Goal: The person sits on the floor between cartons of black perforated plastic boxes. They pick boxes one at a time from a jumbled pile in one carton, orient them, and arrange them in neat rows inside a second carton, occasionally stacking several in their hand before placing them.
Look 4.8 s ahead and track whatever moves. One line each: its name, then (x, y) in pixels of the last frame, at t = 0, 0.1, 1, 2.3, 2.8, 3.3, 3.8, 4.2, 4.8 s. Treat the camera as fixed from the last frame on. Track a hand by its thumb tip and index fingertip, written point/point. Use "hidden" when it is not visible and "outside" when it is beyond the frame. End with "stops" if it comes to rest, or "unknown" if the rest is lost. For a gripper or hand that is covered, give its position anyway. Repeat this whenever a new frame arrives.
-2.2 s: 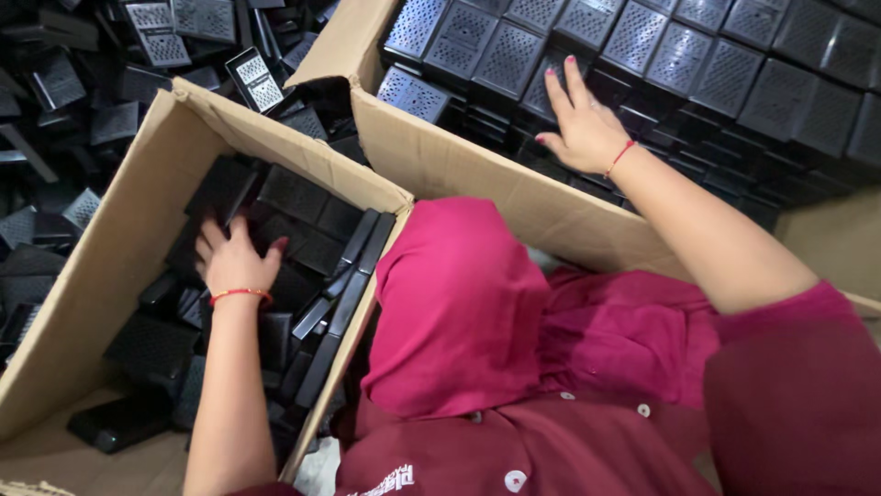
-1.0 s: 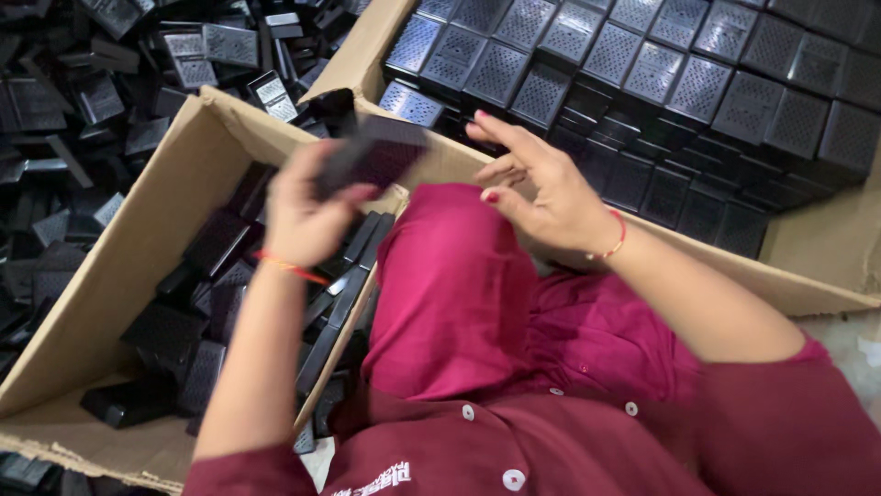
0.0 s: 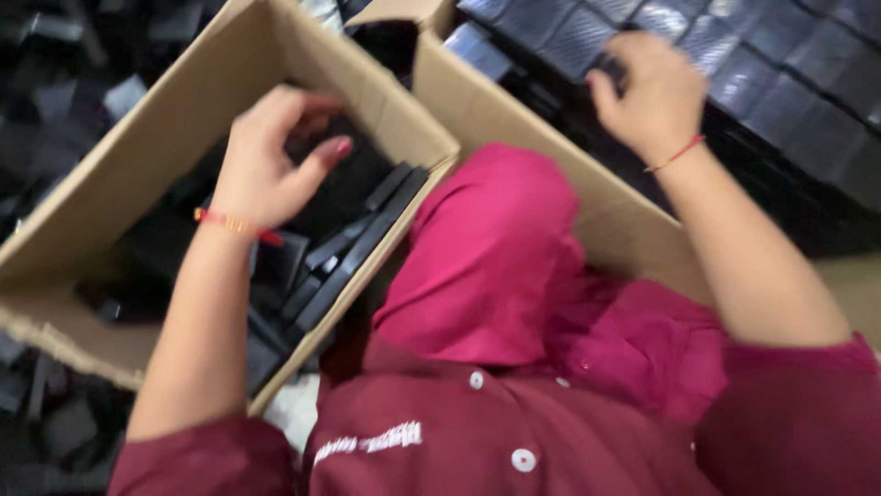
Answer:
black perforated plastic box: (610, 69) (587, 34) (561, 178) (590, 201) (629, 95) (633, 76) hidden hidden hidden
left hand: (342, 147)/(334, 109) (322, 149)/(308, 108) (379, 274)/(397, 236) (386, 300)/(385, 252) (389, 302)/(391, 246) (385, 291)/(402, 234) (414, 253)/(427, 210) (214, 322)/(160, 222) (290, 265)/(217, 188)
right hand: (598, 82)/(611, 50) (580, 58)/(600, 35) (599, 225)/(586, 228) (628, 227)/(626, 209) (606, 133)/(616, 122) (603, 125)/(608, 111) (302, 115)/(299, 70) (371, 185)/(339, 135) (353, 184)/(325, 136)

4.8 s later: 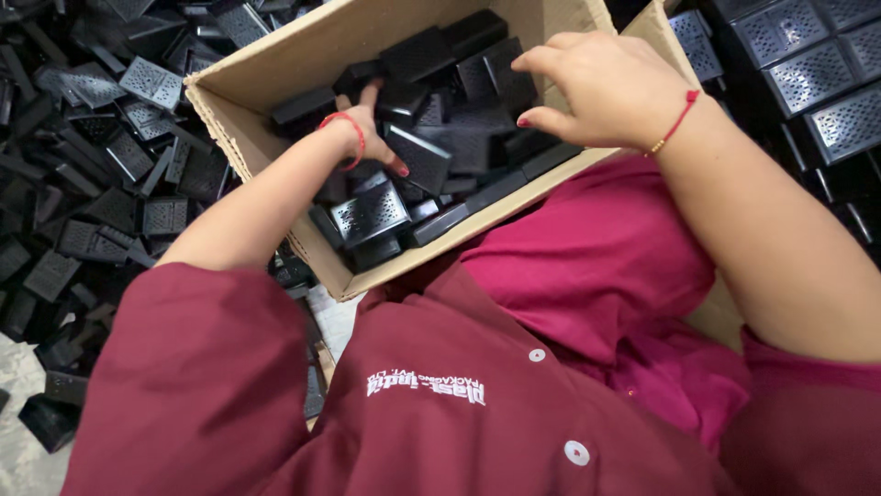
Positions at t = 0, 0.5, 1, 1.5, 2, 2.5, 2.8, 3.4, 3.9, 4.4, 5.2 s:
black perforated plastic box: hidden (427, 116) (555, 50) (565, 48) (571, 56) (592, 53) (595, 53) (595, 49) (607, 44) (845, 93) (539, 148)
black perforated plastic box: hidden hidden hidden hidden hidden (455, 114) (487, 86) hidden hidden hidden (556, 123)
black perforated plastic box: hidden hidden hidden hidden hidden hidden hidden hidden (509, 111) (499, 85) (596, 97)
left hand: (401, 175)/(372, 76) (386, 131)/(413, 94) (519, 57)/(523, 18) (474, 160)/(478, 132) outside (461, 136)/(474, 125) (484, 111)/(475, 86) (527, 147)/(522, 96) (502, 155)/(495, 95) (508, 89)/(506, 72) (510, 175)/(545, 140)
right hand: (528, 122)/(525, 65) (530, 123)/(529, 68) (548, 87)/(553, 8) (569, 51)/outside (580, 6)/outside (596, 18)/(612, 6) (604, 13)/(602, 1) (598, 11)/outside (606, 18)/outside (762, 121)/outside (781, 257)/(767, 253)

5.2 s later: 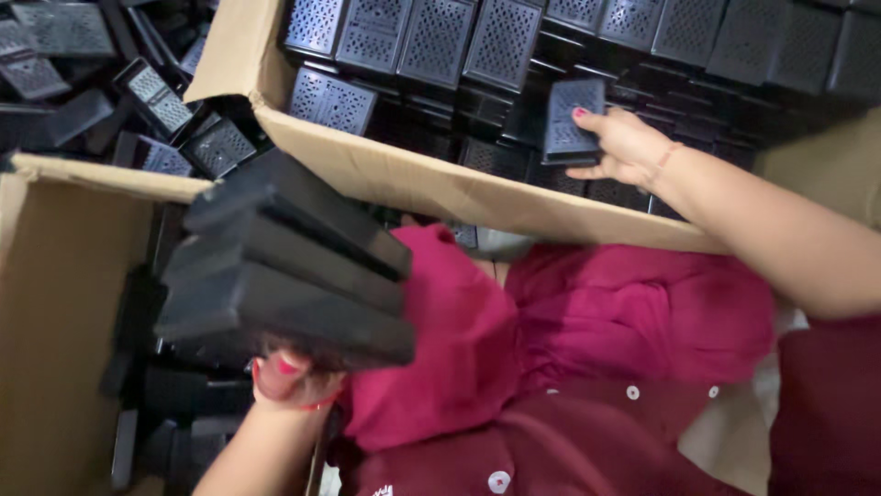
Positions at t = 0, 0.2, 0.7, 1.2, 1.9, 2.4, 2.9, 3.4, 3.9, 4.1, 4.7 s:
black perforated plastic box: (289, 314) (296, 332) (381, 218) (631, 119) (560, 76) (546, 71) (548, 70) (548, 70) hidden hidden hidden
black perforated plastic box: (289, 262) (297, 278) (339, 165) (573, 95) hidden hidden hidden hidden hidden hidden hidden
black perforated plastic box: (296, 209) (307, 229) (347, 122) (551, 99) hidden hidden hidden hidden hidden hidden hidden
black perforated plastic box: hidden hidden (257, 243) (257, 243) (257, 243) (257, 243) (257, 243) (280, 254) (570, 128) (575, 82) (559, 68)
left hand: (294, 356)/(302, 270) (306, 378)/(317, 294) (385, 253)/(362, 177) (519, 273)/(436, 123) (458, 287)/(432, 203) (335, 285)/(305, 240) (328, 310)/(276, 255) (273, 263)/(258, 254) (446, 201)/(442, 128) (302, 211)/(284, 183) (311, 247)/(287, 231)
right hand: (577, 114)/(567, 115) (555, 108)/(549, 112) (570, 102)/(584, 68) (629, 152)/(618, 99) (567, 106)/(562, 94) (569, 105)/(567, 89) (554, 123)/(551, 99) (602, 93)/(594, 49) (577, 151)/(569, 113) (584, 86)/(577, 90) (579, 71)/(578, 51)

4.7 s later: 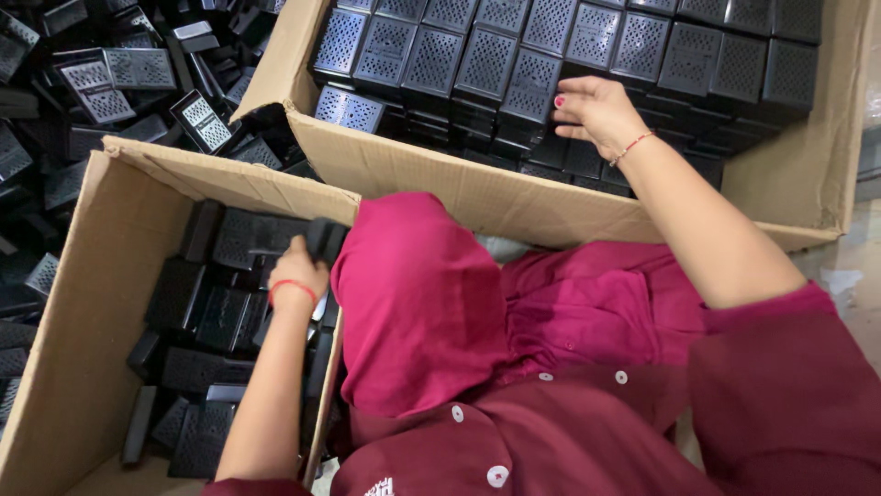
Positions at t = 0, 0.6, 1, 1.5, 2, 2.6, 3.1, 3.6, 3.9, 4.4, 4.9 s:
black perforated plastic box: (324, 241) (476, 146) (554, 81) (541, 70) (562, 47) (565, 149) hidden hidden hidden hidden hidden
left hand: (323, 257)/(301, 243) (448, 184)/(431, 108) (441, 219)/(436, 169) (438, 219)/(430, 170) (430, 222)/(424, 176) (427, 254)/(419, 200) (433, 264)/(422, 212) (429, 243)/(424, 199) (390, 245)/(378, 191) (500, 104)/(503, 67) (496, 134)/(496, 77)
right hand: (558, 99)/(557, 85) (493, 198)/(473, 152) (562, 90)/(560, 104) (523, 119)/(573, 31) (544, 93)/(584, 1) (546, 189)/(566, 134) (532, 176)/(542, 146) (533, 162)/(530, 138) (537, 153)/(531, 133) (530, 145)/(532, 96) (534, 156)/(531, 97)

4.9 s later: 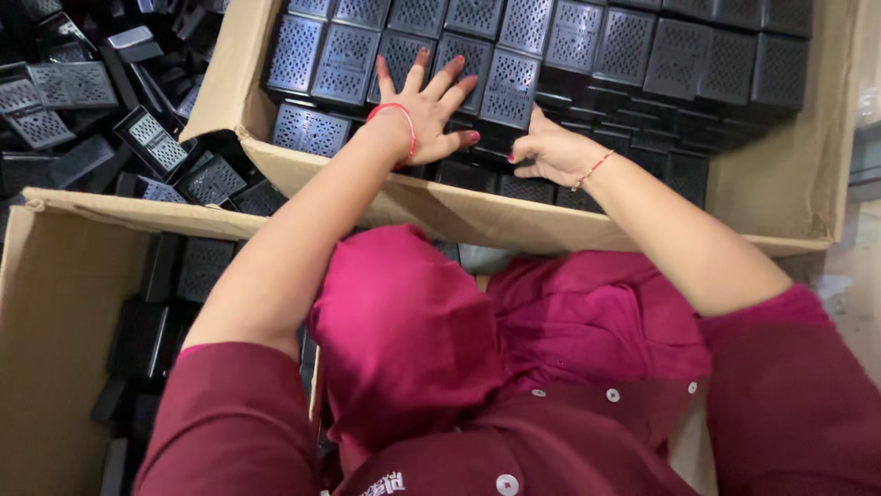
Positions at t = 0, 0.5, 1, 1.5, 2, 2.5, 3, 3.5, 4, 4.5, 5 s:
black perforated plastic box: hidden hidden hidden (187, 273) (195, 215) (214, 208) (220, 182) (207, 194) (207, 176) (206, 183) (427, 361)
black perforated plastic box: hidden hidden hidden hidden hidden (205, 228) (157, 202) (133, 215) (205, 243) (295, 277) (409, 321)
black perforated plastic box: hidden hidden (161, 250) (161, 250) (171, 242) (179, 234) (186, 228) (203, 242) (227, 252) (270, 269) (373, 310)
black perforated plastic box: hidden hidden hidden hidden hidden hidden hidden hidden hidden (191, 234) (299, 332)
left hand: (474, 139)/(470, 76) (306, 155)/(281, 99) (252, 286)/(172, 258) (222, 272)/(187, 260) (132, 203)/(178, 208) (159, 204)/(139, 192) (218, 232)/(158, 208) (193, 219)/(151, 202) (179, 193)/(157, 175) (204, 215)/(159, 202) (444, 385)/(222, 259)
right hand: (515, 159)/(509, 94) (540, 138)/(532, 97) (281, 219)/(216, 169) (238, 267)/(170, 219) (200, 229)/(165, 193) (204, 217)/(181, 181) (197, 189)/(179, 150) (191, 201)/(173, 190) (182, 177)/(171, 94) (193, 190)/(164, 146) (426, 374)/(451, 190)

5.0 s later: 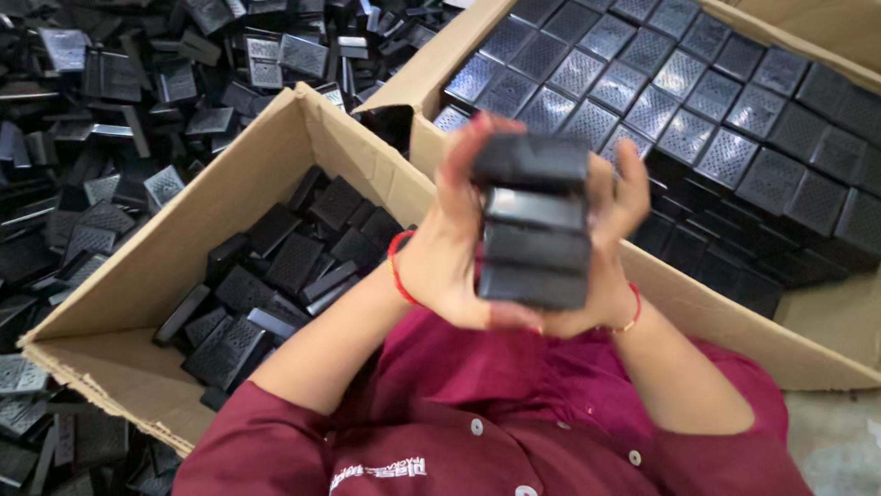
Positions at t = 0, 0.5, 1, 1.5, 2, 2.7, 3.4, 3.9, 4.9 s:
black perforated plastic box: (534, 285) (540, 330) (658, 271) hidden hidden hidden hidden hidden hidden
black perforated plastic box: (534, 248) (542, 293) hidden hidden hidden hidden hidden hidden hidden
black perforated plastic box: (534, 208) (551, 252) hidden hidden hidden hidden hidden hidden hidden
black perforated plastic box: (531, 160) (584, 204) (679, 226) (649, 211) (651, 203) (664, 183) (664, 183) hidden hidden
black perforated plastic box: hidden hidden hidden hidden hidden (389, 256) (550, 243) (656, 190) hidden
left hand: (529, 323)/(472, 127) (527, 360)/(533, 192) (548, 325)/(555, 252) (544, 347)/(554, 277) (558, 334)/(565, 272) (390, 288)/(384, 253) (524, 215)/(540, 145) (340, 299)/(323, 249) (339, 205)/(317, 143)
right hand: (508, 319)/(609, 162) (526, 361)/(586, 209) (677, 227)/(664, 223) (651, 211)/(634, 212) (682, 192)/(635, 214) (645, 212)/(634, 189) (570, 264)/(561, 251) (636, 230)/(655, 180) (365, 226)/(340, 125)

